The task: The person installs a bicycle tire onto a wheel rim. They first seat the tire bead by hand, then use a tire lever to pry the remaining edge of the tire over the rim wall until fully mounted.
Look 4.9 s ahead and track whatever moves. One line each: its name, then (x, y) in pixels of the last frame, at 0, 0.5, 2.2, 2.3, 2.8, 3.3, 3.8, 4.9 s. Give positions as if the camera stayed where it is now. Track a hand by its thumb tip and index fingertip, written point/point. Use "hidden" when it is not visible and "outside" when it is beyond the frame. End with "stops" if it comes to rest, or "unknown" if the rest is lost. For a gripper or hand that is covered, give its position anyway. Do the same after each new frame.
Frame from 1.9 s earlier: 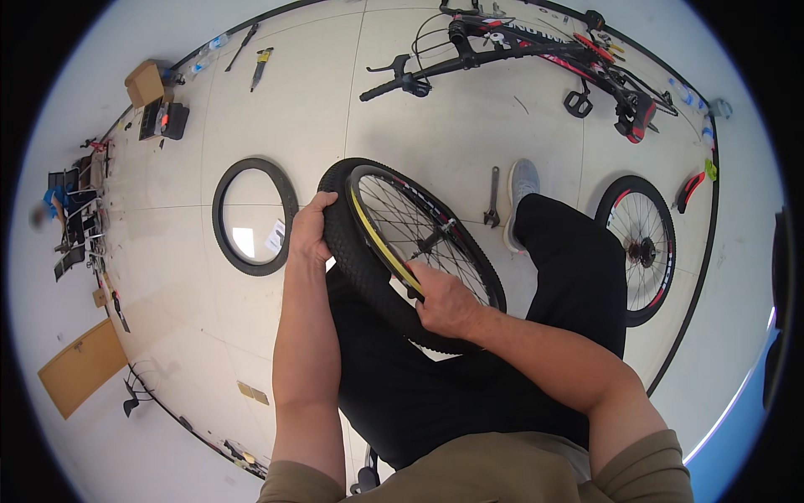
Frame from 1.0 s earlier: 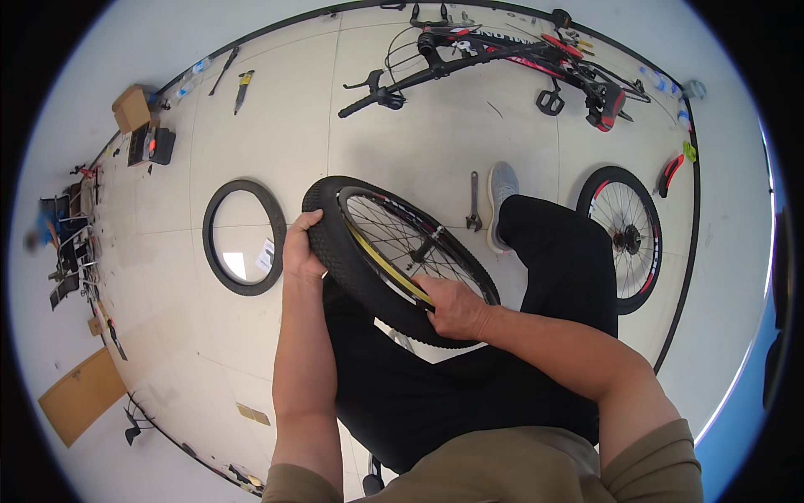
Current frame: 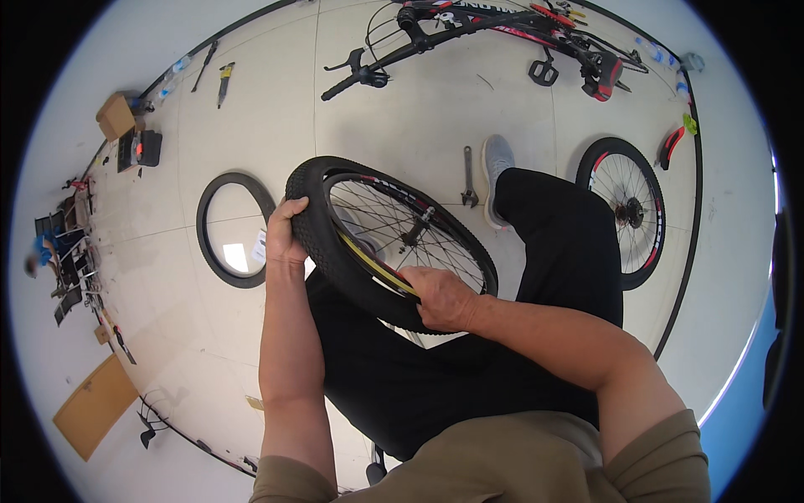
left hand: (304, 200)/(311, 186) (302, 188)/(316, 182) (318, 247)/(372, 234) (318, 247)/(372, 234) (322, 253)/(355, 237) (352, 258)/(361, 247) (352, 260)/(357, 247) (429, 282)/(412, 263)
right hand: (419, 297)/(406, 277) (413, 280)/(404, 263) (405, 284)/(404, 256) (407, 287)/(406, 259) (407, 279)/(402, 263) (407, 276)/(404, 264) (406, 282)/(404, 267) (402, 250)/(400, 241)

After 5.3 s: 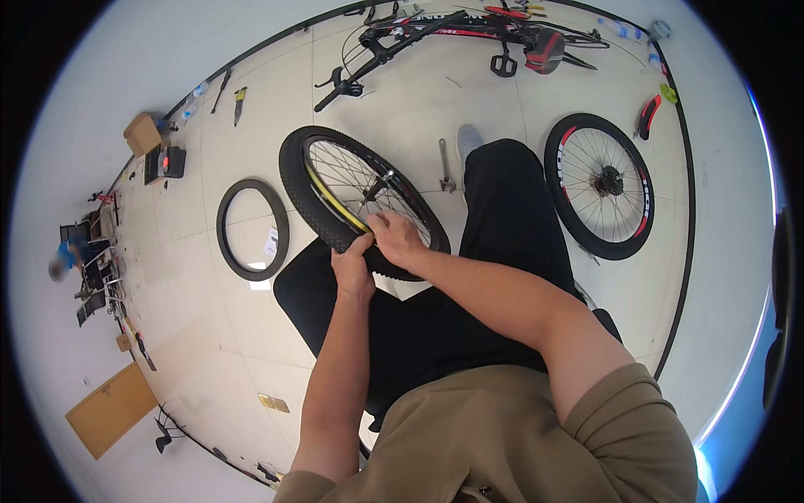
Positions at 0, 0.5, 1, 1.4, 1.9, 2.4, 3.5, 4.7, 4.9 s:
bicycle wheel with black tire and yellow rim tape: (364, 202) (361, 200) (360, 200) (359, 197) (361, 193) (362, 199) (360, 181) (370, 184) (370, 184)
left hand: (370, 234)/(358, 223) (348, 224)/(358, 216) (313, 210)/(336, 203) (307, 188)/(352, 191) (304, 188)/(336, 184) (286, 198)/(314, 199) (323, 183)/(294, 190) (347, 201)/(307, 198) (347, 203)/(307, 200)
right hand: (370, 218)/(375, 220) (382, 227)/(383, 234) (398, 241)/(403, 239) (403, 249)/(404, 248) (388, 235)/(388, 226) (595, 154)/(590, 146) (555, 256)/(568, 243) (548, 250)/(545, 254) (531, 251)/(529, 254)

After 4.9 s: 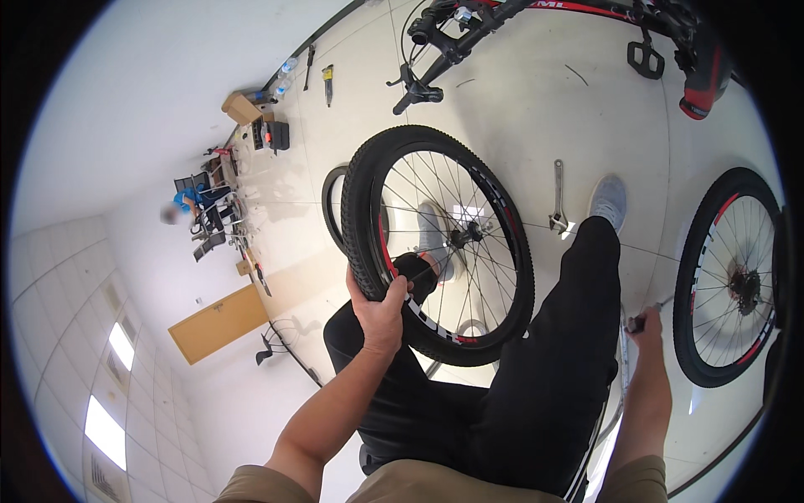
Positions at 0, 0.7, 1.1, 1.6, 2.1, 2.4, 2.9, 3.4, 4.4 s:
bicycle wheel with black tire and yellow rim tape: (438, 244) (437, 256) (427, 272) (433, 274) (431, 280) (433, 276) (431, 277) (432, 282) (427, 284)
grey screwdriver-like tool with metal shaft: (643, 319) (702, 214) (472, 262) (457, 289) (448, 288) (451, 285) (450, 288) (451, 292) (427, 236)
left hand: (399, 277)/(363, 258) (427, 276)/(387, 251) (434, 291)/(388, 265) (411, 291)/(412, 272) (394, 289)/(406, 273) (395, 281)/(408, 269) (396, 283)/(410, 269) (395, 288)/(413, 271) (387, 306)/(408, 289)
right hand: (643, 309)/(640, 310) (688, 203)/(683, 189) (439, 267)/(445, 243) (445, 304)/(454, 292) (435, 306)/(449, 290) (438, 304)/(449, 288) (436, 306)/(451, 297) (434, 311)/(445, 297) (409, 255)/(411, 243)

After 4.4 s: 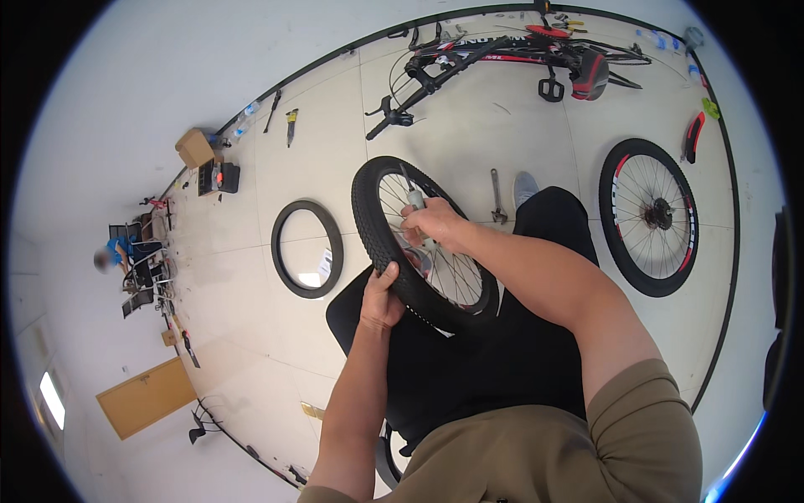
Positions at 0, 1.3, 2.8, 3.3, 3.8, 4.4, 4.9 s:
bicycle wheel with black tire and yellow rim tape: (423, 245) (429, 234) (419, 225) (422, 225) (424, 228) (420, 226) (412, 219)
grey screwdriver-like tool with metal shaft: (418, 207) (413, 201) (407, 186) (408, 186) (411, 187) (406, 194) (402, 219)
left hand: (395, 262)/(406, 254) (405, 255)/(415, 244) (378, 214)/(399, 221) (395, 222)/(407, 230) (406, 220)/(410, 228) (424, 258)/(410, 253) (384, 217)/(388, 217)
right hand: (405, 224)/(403, 218) (385, 193)/(386, 206) (385, 174)/(381, 185) (389, 178)/(387, 186) (393, 180)/(395, 186) (388, 184)/(383, 195) (381, 211)/(386, 226)

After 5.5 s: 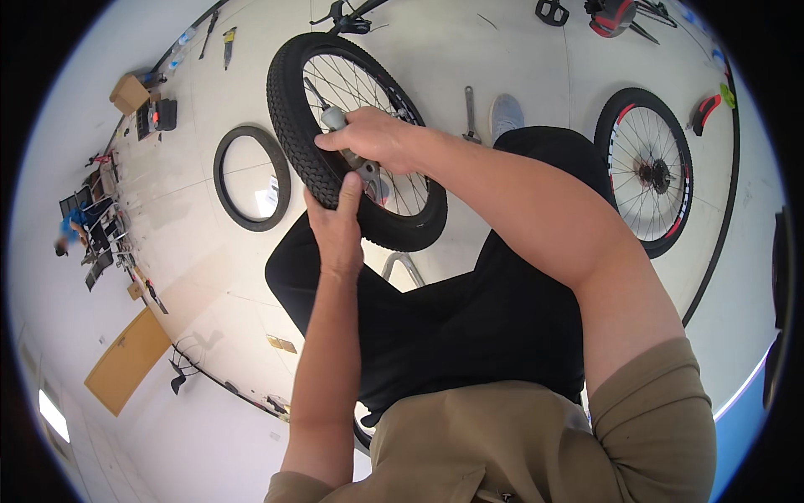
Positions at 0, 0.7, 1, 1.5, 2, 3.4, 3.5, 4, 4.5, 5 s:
bicycle wheel with black tire and yellow rim tape: (358, 142) (366, 168) (364, 165) (357, 152) (355, 144) (343, 151) (343, 150) (339, 147) (338, 141) (367, 145)
grey screwdriver-like tool with metal shaft: (344, 136) (347, 163) (348, 167) (343, 163) (346, 142) (354, 189) (352, 185) (352, 178) (354, 154) (360, 140)
left hand: (349, 173)/(338, 163) (321, 172)/(344, 179) (302, 149)/(336, 158) (291, 121)/(312, 121) (328, 166)/(338, 170) (276, 120)/(293, 135) (277, 117)/(295, 132) (322, 177)/(333, 179) (334, 179)/(342, 181) (401, 221)/(391, 213)
right hand: (322, 142)/(329, 150) (319, 155)/(327, 171) (322, 170)/(332, 184) (320, 171)/(330, 179) (314, 141)/(322, 151) (334, 201)/(347, 202) (334, 198)/(346, 200) (327, 184)/(339, 190) (332, 157)/(348, 166) (318, 127)/(332, 144)

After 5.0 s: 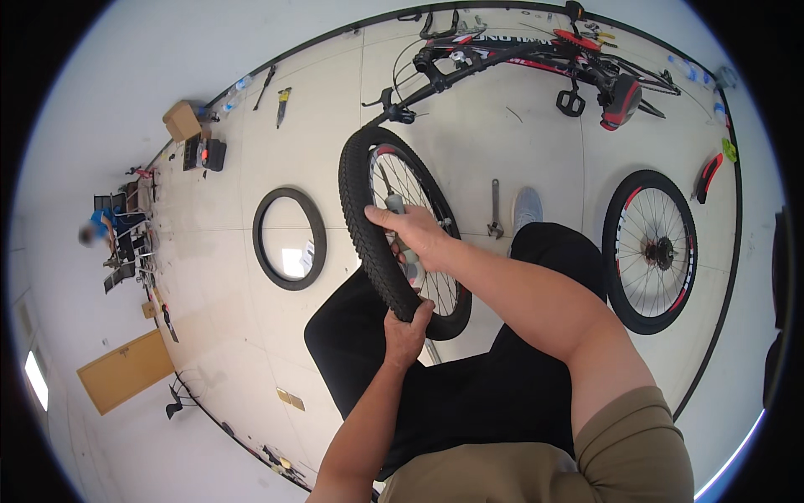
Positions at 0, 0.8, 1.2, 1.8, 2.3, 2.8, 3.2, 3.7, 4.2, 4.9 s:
bicycle wheel with black tire and yellow rim tape: (406, 233) (402, 245) (402, 246) (400, 252) (405, 256) (411, 254) (399, 233) (398, 242) (398, 247) (403, 250)
grey screwdriver-like tool with metal shaft: (402, 229) (387, 251) (390, 254) (386, 258) (396, 250) (399, 234) (392, 231) (380, 244) (376, 255) (399, 200)
left hand: (428, 302)/(420, 294) (390, 281)/(368, 271) (390, 283)/(376, 274) (330, 209)/(359, 217) (339, 225)/(374, 238) (348, 218)/(386, 231) (338, 235)/(378, 233) (368, 288)/(382, 278) (324, 208)/(351, 212) (334, 212)/(365, 229)
right hand: (368, 213)/(377, 228) (355, 264)/(367, 263) (359, 251)/(373, 264) (359, 279)/(373, 275) (368, 260)/(386, 267) (369, 227)/(378, 237) (359, 238)/(369, 241) (356, 269)/(378, 259) (359, 285)/(382, 264) (377, 222)/(393, 223)

